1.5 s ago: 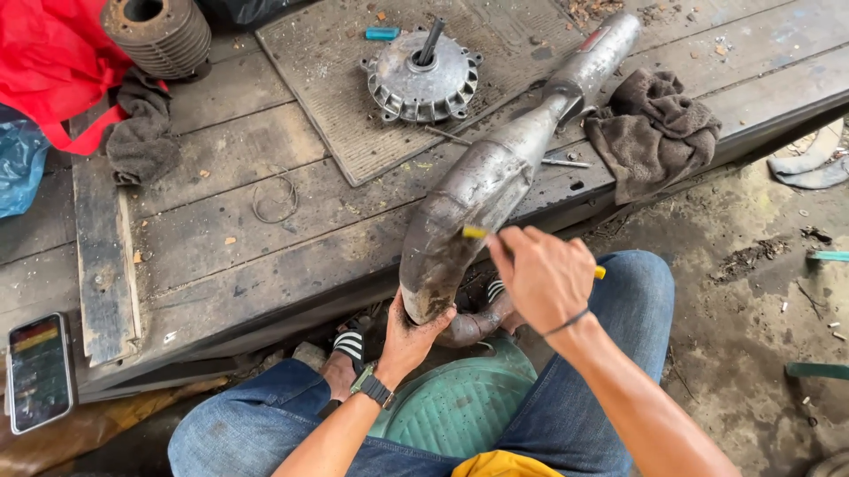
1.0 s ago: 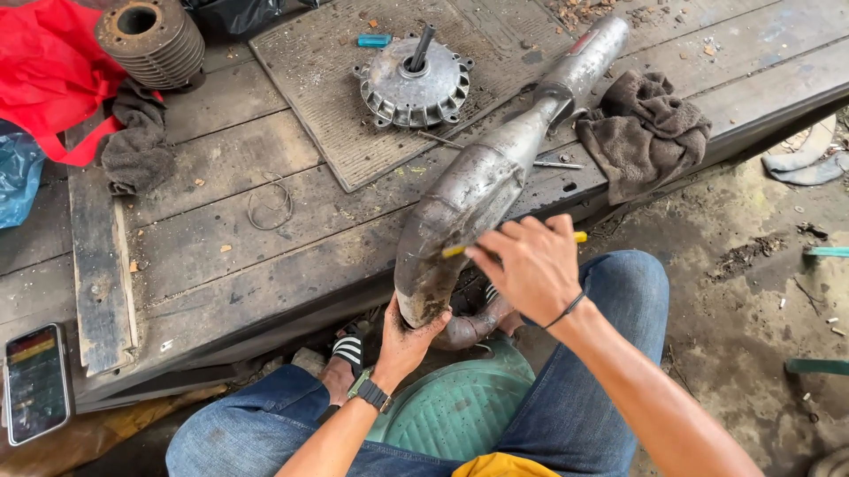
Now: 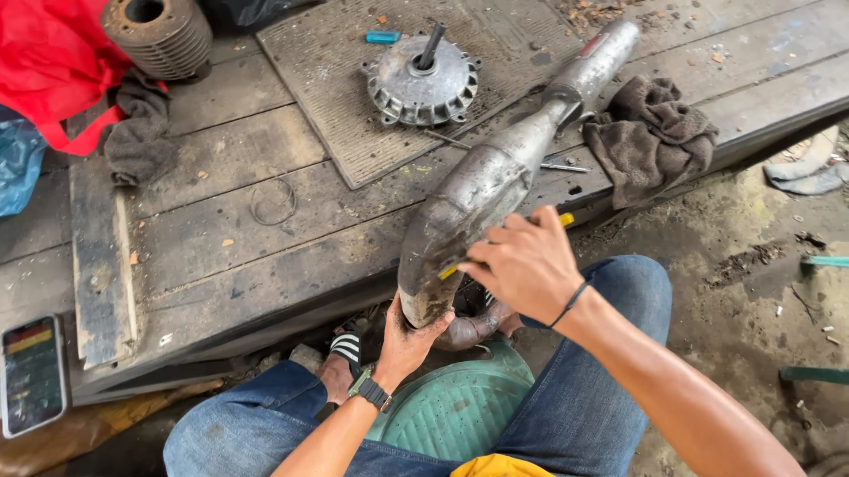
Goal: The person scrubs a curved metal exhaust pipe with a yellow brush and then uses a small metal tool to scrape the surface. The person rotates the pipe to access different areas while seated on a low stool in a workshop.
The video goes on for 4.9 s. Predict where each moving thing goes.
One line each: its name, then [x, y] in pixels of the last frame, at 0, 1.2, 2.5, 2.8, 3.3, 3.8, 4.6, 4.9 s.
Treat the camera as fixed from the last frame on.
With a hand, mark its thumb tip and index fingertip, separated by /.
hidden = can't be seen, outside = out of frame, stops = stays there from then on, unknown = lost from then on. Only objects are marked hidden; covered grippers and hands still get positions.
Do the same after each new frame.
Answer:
yellow wire brush: [504, 246] [527, 241] [516, 271] [516, 267] [516, 280] [501, 296] [497, 291] [509, 276]
right hand: [464, 265]/[479, 263] [493, 242]/[505, 242] [476, 263]/[493, 277] [479, 262]/[496, 275] [485, 274]/[502, 288] [469, 294]/[484, 304] [463, 286]/[474, 295] [469, 276]/[490, 290]

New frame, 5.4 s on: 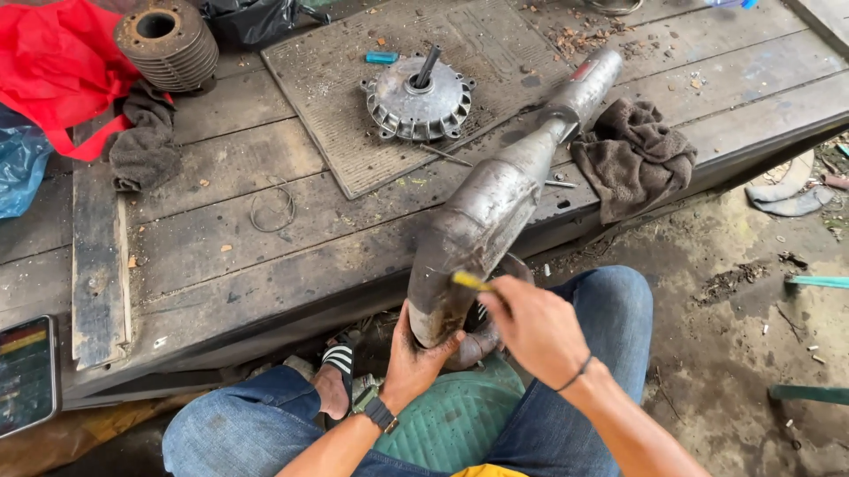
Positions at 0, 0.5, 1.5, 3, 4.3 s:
curved metal exhaust pipe: [490, 201] [529, 197] [686, 163] [545, 194] [524, 182]
yellow wire brush: [504, 298] [637, 241] [657, 276] [556, 289] [530, 286]
left hand: [461, 333]/[439, 290] [492, 346]/[456, 312] [532, 332]/[534, 208] [450, 308]/[426, 248] [416, 283]/[380, 228]
right hand: [483, 297]/[489, 304] [630, 250]/[619, 247] [658, 269]/[648, 269] [551, 312]/[559, 289] [526, 304]/[531, 279]

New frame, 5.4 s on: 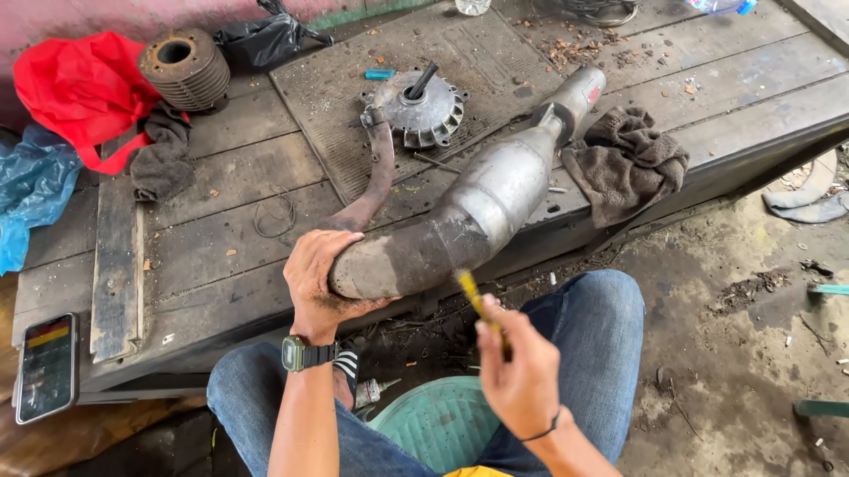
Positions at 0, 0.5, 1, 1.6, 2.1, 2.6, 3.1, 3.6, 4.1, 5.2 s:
yellow wire brush: [483, 310] [488, 303] [490, 308] [483, 279] [479, 290] [497, 307] [496, 267] [507, 293] [512, 302] [503, 297]
left hand: [395, 292]/[358, 239] [395, 291]/[359, 241] [392, 294]/[361, 242] [392, 294]/[363, 242] [397, 292]/[366, 245] [397, 301]/[364, 246] [388, 287]/[360, 241] [395, 304]/[366, 247] [392, 312]/[370, 256] [395, 313]/[370, 255]
right hand: [482, 329]/[482, 314] [491, 320]/[490, 306] [493, 327]/[496, 306] [485, 299]/[485, 272] [486, 313]/[485, 288] [505, 329]/[503, 303] [503, 285]/[499, 264] [518, 314]/[514, 290] [520, 323]/[517, 306] [508, 316]/[508, 296]

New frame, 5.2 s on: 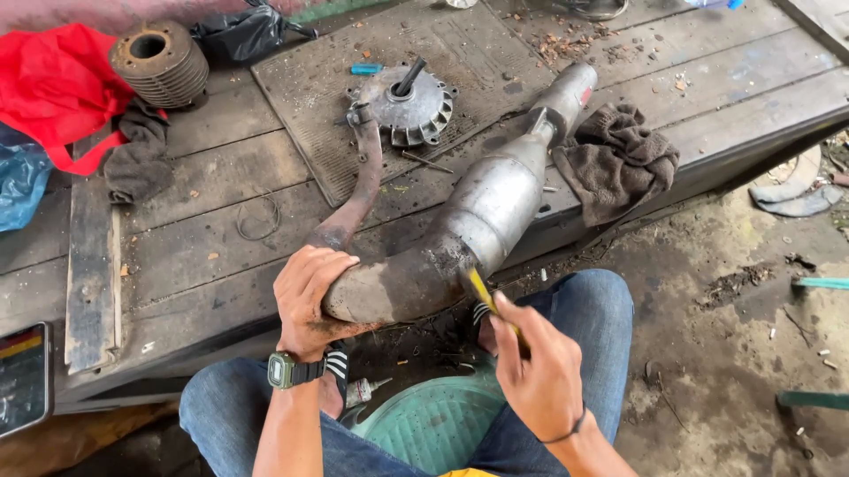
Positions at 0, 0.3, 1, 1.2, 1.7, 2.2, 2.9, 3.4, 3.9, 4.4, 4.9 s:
curved metal exhaust pipe: [492, 205] [494, 212] [464, 211] [471, 210] [450, 184] [453, 188] stops
yellow wire brush: [492, 305] [565, 248] [504, 236] [508, 241] [502, 198] [512, 243] [510, 271] [485, 287] [479, 279] [486, 258] [487, 281]
left hand: [380, 322]/[354, 262] [394, 329]/[351, 256] [308, 232]/[288, 231] [316, 237]/[292, 230] [315, 224]/[289, 217] [321, 229]/[287, 209] [379, 236]/[383, 233] [382, 245]/[383, 234] stops
right hand: [498, 324]/[497, 304] [567, 232]/[574, 216] [480, 219]/[513, 200] [487, 229]/[514, 210] [471, 194]/[496, 171] [514, 252]/[503, 261] [510, 277]/[508, 287] [488, 276]/[488, 302] [481, 269]/[474, 290] [478, 269]/[485, 259] [481, 286]/[485, 289]

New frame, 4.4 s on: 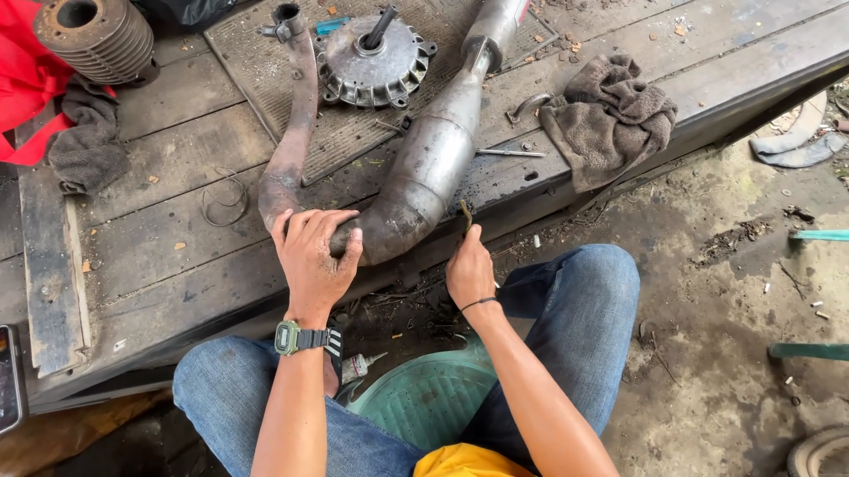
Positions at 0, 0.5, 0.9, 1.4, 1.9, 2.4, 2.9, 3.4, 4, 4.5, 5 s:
yellow wire brush: [471, 232] [473, 256] [490, 232] [487, 225] [491, 250] [445, 243] [425, 248] [417, 249] [438, 232] [428, 254] [421, 264]
right hand: [462, 244]/[469, 233] [466, 261]/[471, 264] [496, 219]/[487, 243] [489, 220]/[485, 245] [494, 248]/[492, 274] [446, 253]/[445, 245] [420, 264]/[423, 264] [415, 266]/[419, 268] [436, 240]/[438, 243] [423, 262]/[423, 265] [421, 271]/[419, 274]

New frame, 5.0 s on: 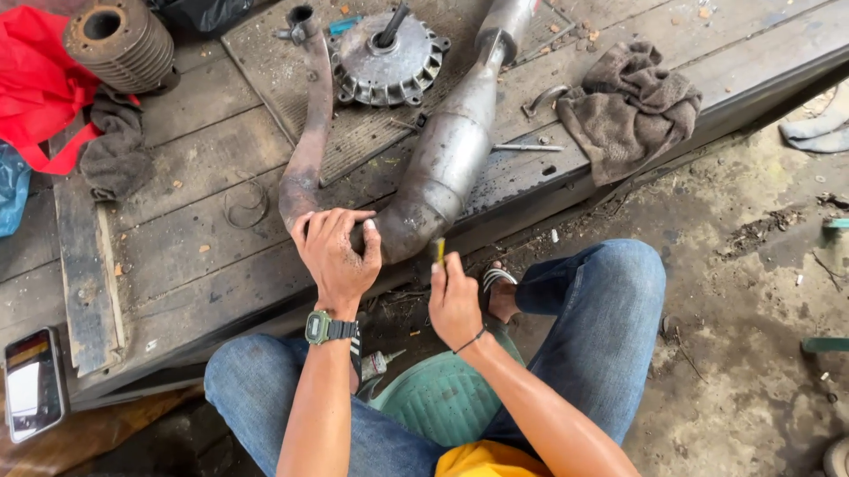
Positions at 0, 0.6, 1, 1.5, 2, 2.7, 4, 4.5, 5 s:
yellow wire brush: [439, 262] [452, 244] [452, 247] [462, 229] [468, 230] [436, 265] [564, 174] [564, 151] [531, 160]
thin metal scraping tool: [527, 147] [527, 147] [527, 147] [527, 147] [527, 147] [527, 147] [527, 147] [517, 147] [472, 231]
left hand: [367, 219]/[368, 223] [370, 216]/[372, 223] [375, 220]/[376, 224] [377, 220]/[379, 223] [378, 222]/[378, 220] [377, 217]/[379, 223] [429, 249]/[386, 211] [406, 261]/[378, 212] [410, 258]/[379, 211]
right hand: [439, 269]/[437, 272] [451, 252]/[443, 265] [449, 255]/[443, 270] [450, 238]/[460, 228] [462, 239]/[461, 241] [441, 264]/[423, 277] [546, 181]/[543, 166] [526, 151]/[528, 143] [480, 231]/[479, 229]

